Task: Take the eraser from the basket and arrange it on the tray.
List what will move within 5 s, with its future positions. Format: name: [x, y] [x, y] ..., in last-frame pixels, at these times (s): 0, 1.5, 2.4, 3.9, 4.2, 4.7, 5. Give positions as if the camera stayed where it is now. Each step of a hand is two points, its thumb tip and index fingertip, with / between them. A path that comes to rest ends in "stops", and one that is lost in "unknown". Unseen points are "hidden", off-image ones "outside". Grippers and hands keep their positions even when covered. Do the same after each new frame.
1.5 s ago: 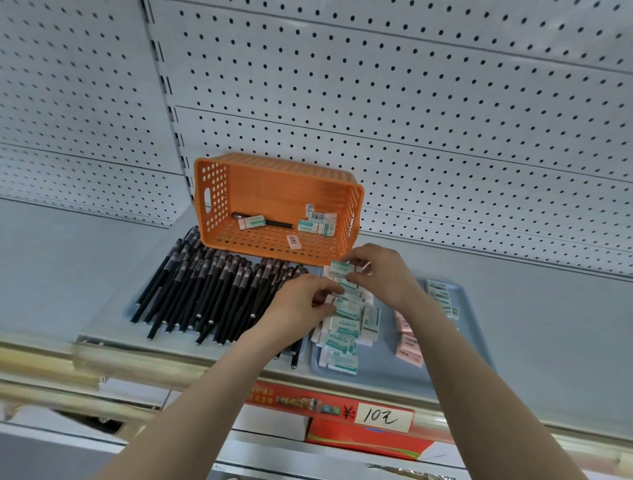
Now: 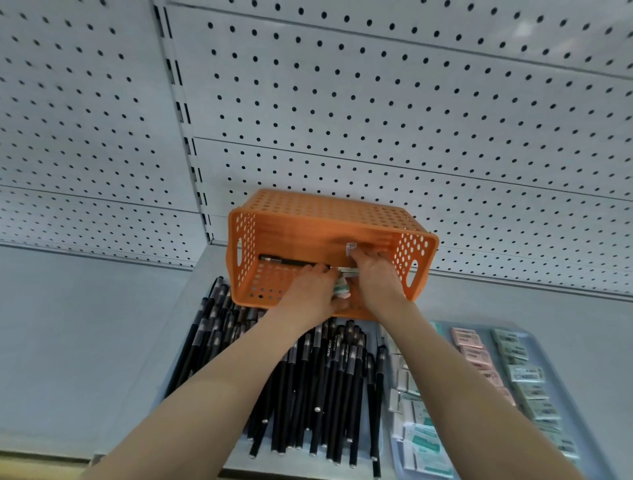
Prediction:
small pink eraser: hidden [385, 337] hidden [476, 358] [476, 360] [474, 361] [466, 351]
small pale green eraser: hidden [406, 320] [394, 323] [541, 375] [547, 384] [532, 378] hidden
white and teal eraser: [347, 271] [488, 337] [442, 341] hidden hidden hidden hidden
white and teal eraser: hidden [379, 309] [360, 320] [514, 366] [514, 368] [513, 368] [511, 363]
white and teal eraser: [340, 288] hidden [374, 354] [499, 410] [500, 412] [456, 390] [431, 378]
left hand: [347, 297]/[340, 272] [414, 305]/[407, 311] [391, 326]/[383, 312] [514, 368]/[505, 345] [513, 371]/[504, 348] [510, 381]/[502, 352] [496, 362]/[498, 345]
right hand: [362, 271]/[351, 249] [493, 321]/[484, 316] [422, 331]/[419, 328] [566, 384]/[562, 374] [561, 387]/[557, 375] [547, 388]/[527, 370] [528, 351]/[520, 339]

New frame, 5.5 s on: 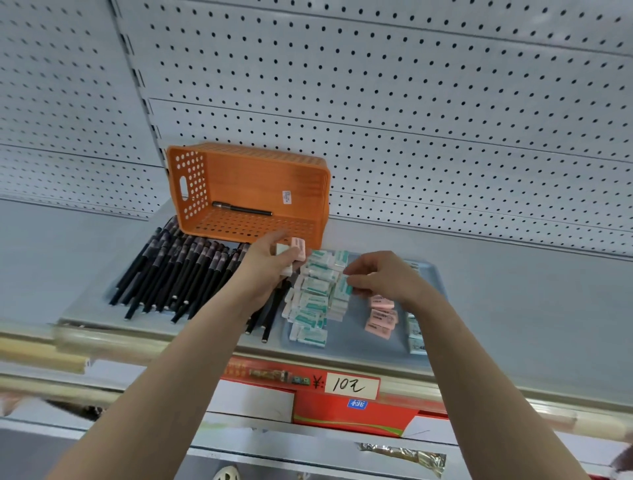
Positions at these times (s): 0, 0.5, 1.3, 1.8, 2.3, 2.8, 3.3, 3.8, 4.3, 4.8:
small pink eraser: [298, 248] [329, 255] [393, 262] [394, 259] [392, 255] [387, 251] [386, 254] [376, 258] [381, 265] [381, 265]
white and teal eraser: [284, 258] [300, 257] [327, 256] [325, 249] [329, 244] [327, 239] [328, 242] [331, 245] [367, 240] hidden
left hand: [300, 252]/[287, 232] [324, 256]/[320, 239] [326, 252]/[329, 237] [319, 252]/[326, 224] [324, 243]/[330, 226] [324, 243]/[325, 222] [325, 247]/[328, 228] [329, 250]/[330, 238] [318, 248]/[320, 234] [318, 275]/[320, 262]
right hand: [351, 281]/[347, 276] [338, 245]/[337, 246] [406, 262]/[399, 255] [405, 260]/[399, 252] [401, 259]/[398, 250] [398, 249]/[392, 240] [394, 251]/[379, 244] [381, 258]/[362, 255] [372, 234]/[371, 227] [342, 253]/[342, 247]

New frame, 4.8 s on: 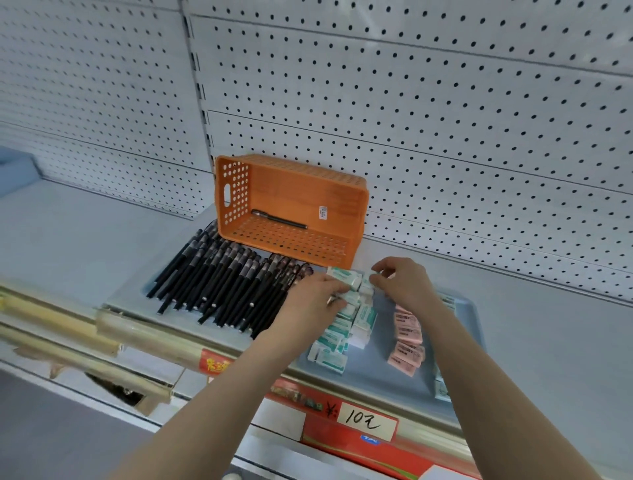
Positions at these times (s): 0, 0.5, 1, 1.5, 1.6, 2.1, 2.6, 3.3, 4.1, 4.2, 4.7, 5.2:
blue tray of erasers: [394, 341] [394, 341] [394, 341] [394, 341] [394, 341] [394, 341] [394, 341] [394, 341] [461, 353] [461, 353] [451, 347] [464, 355]
black pen: [280, 220] [267, 213] [275, 220] [244, 271] [246, 273] hidden hidden hidden hidden hidden hidden hidden
black pen: [298, 337] [298, 337] [298, 337] [298, 337] [298, 337] [298, 337] [298, 337] [298, 337] [298, 337] [298, 337] [350, 309] [310, 283]
left hand: [344, 297]/[349, 283] [245, 242]/[254, 239] [244, 242]/[254, 241] [244, 260]/[261, 250] [244, 265]/[262, 260] [290, 282]/[301, 273] [348, 308]/[335, 279] [388, 317]/[370, 286] [400, 300]/[385, 326] [400, 298]/[388, 324] [348, 305]/[349, 292] [311, 290]/[310, 272]
right hand: [373, 277]/[373, 270] [295, 221]/[287, 211] [296, 227]/[297, 230] [252, 281]/[260, 278] [256, 280]/[259, 280] [467, 330]/[470, 314] [515, 354]/[507, 344] [528, 359]/[537, 367] [562, 357]/[546, 352] [562, 356]/[546, 349] [561, 355]/[552, 351] [432, 298]/[425, 285]

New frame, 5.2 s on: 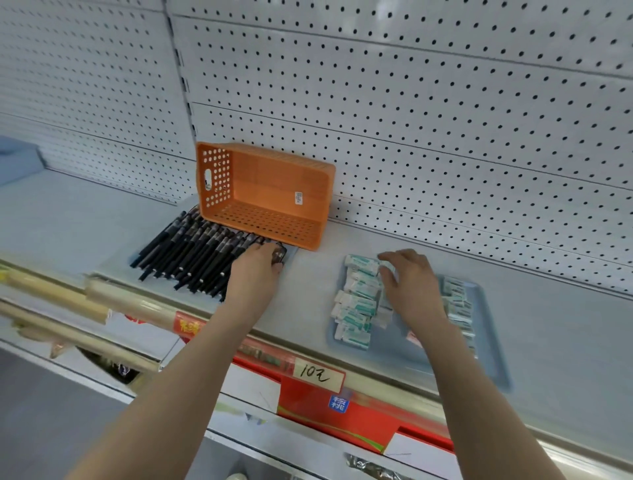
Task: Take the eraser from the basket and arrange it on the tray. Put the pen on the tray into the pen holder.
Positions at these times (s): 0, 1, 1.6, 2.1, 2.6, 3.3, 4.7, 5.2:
blue tray of erasers: [415, 325] [415, 325] [419, 321] [437, 351] outside outside hidden hidden
black pen: [277, 256] [262, 289] [262, 289] [262, 289] [262, 289] hidden hidden hidden
left hand: [276, 261]/[276, 246] [347, 270]/[332, 283] [369, 273]/[346, 285] [377, 286]/[362, 285] [463, 414]/[452, 391] outside unknown
right hand: [384, 270]/[380, 259] [472, 295]/[473, 282] [503, 315]/[500, 316] [551, 369]/[547, 362] outside unknown

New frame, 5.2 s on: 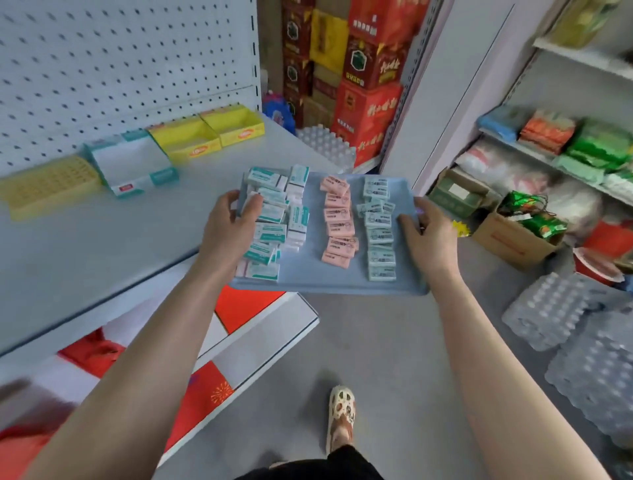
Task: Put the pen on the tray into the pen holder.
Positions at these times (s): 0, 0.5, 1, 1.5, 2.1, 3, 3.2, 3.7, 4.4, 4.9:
blue tray of erasers: [330, 233] [295, 176] [279, 171] [280, 175] [279, 170] stops
left hand: [258, 195]/[246, 192] [235, 161]/[230, 178] [230, 162]/[219, 175] [229, 161]/[231, 186] [195, 193]/[188, 190] outside unknown
right hand: [407, 216]/[410, 199] [336, 145]/[331, 134] [313, 139]/[307, 131] [312, 142]/[308, 137] [246, 146]/[233, 143] outside outside unknown

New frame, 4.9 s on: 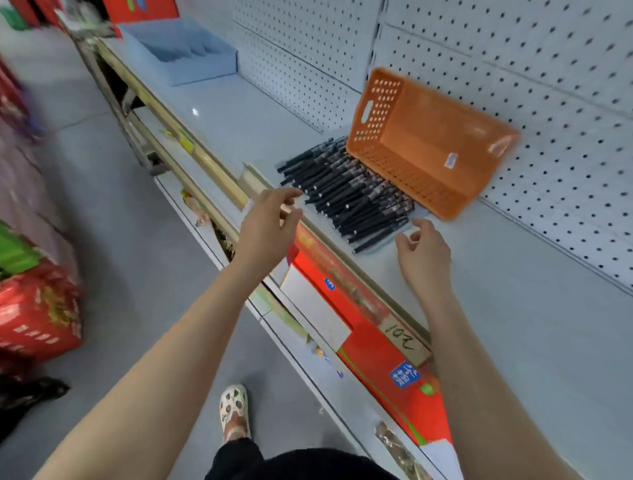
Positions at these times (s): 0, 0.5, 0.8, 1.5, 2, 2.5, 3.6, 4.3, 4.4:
blue tray of black pens: [348, 193] [348, 193] [347, 196] [315, 200] [329, 252] [463, 443] outside hidden hidden
left hand: [298, 208]/[301, 191] [307, 149]/[293, 154] [314, 148]/[302, 155] [284, 153]/[276, 164] [309, 190]/[301, 193] [434, 350]/[434, 326] outside unknown
right hand: [401, 232]/[412, 219] [402, 215]/[407, 231] [400, 211]/[400, 232] [369, 216]/[383, 238] [386, 294]/[400, 327] outside unknown

